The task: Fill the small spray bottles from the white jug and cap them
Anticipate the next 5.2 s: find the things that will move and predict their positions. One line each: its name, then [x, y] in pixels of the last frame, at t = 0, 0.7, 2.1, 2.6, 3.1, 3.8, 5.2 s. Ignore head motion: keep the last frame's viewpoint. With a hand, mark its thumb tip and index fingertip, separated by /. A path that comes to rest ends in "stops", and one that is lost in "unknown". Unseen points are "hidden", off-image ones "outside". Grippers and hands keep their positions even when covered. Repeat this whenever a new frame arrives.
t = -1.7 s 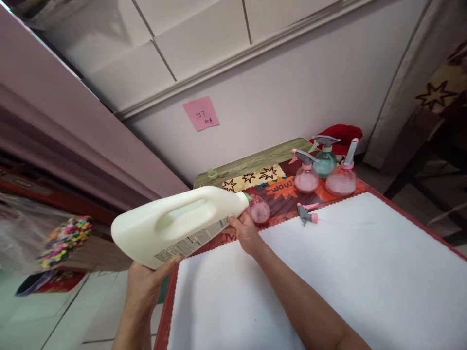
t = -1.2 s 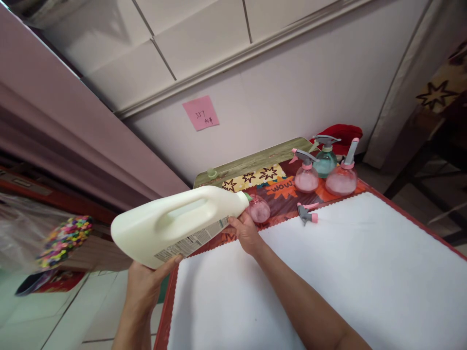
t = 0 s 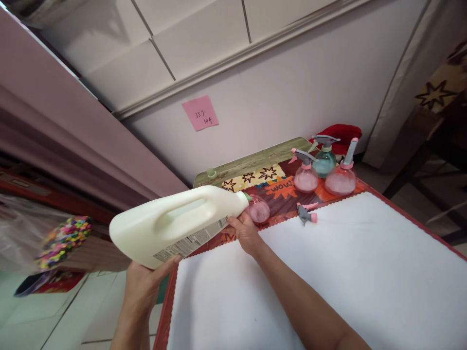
right hand: [227, 217]/[228, 207] [227, 217]/[227, 207] [216, 238]/[219, 229] [216, 247]/[222, 237] stops

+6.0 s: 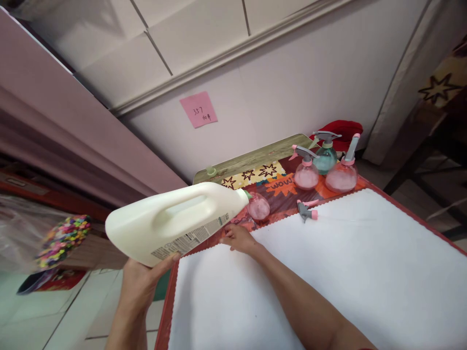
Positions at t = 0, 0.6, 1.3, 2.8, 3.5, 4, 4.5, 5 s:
right hand: [218, 243]/[224, 237] [219, 242]/[224, 236] [218, 243]/[223, 236] [219, 243]/[223, 235] [219, 242]/[223, 235] [219, 243]/[223, 236] [216, 239]/[215, 219] [222, 225]/[221, 218]

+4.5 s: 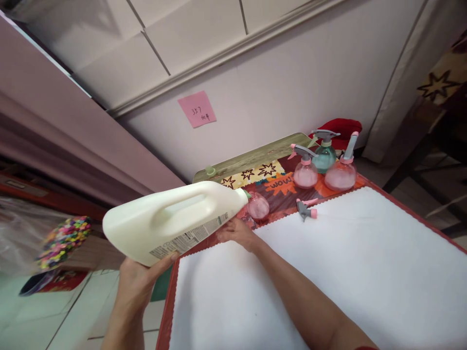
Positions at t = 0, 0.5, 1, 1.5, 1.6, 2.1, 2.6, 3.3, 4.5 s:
right hand: [216, 239]/[215, 219] [221, 225]/[220, 217] stops

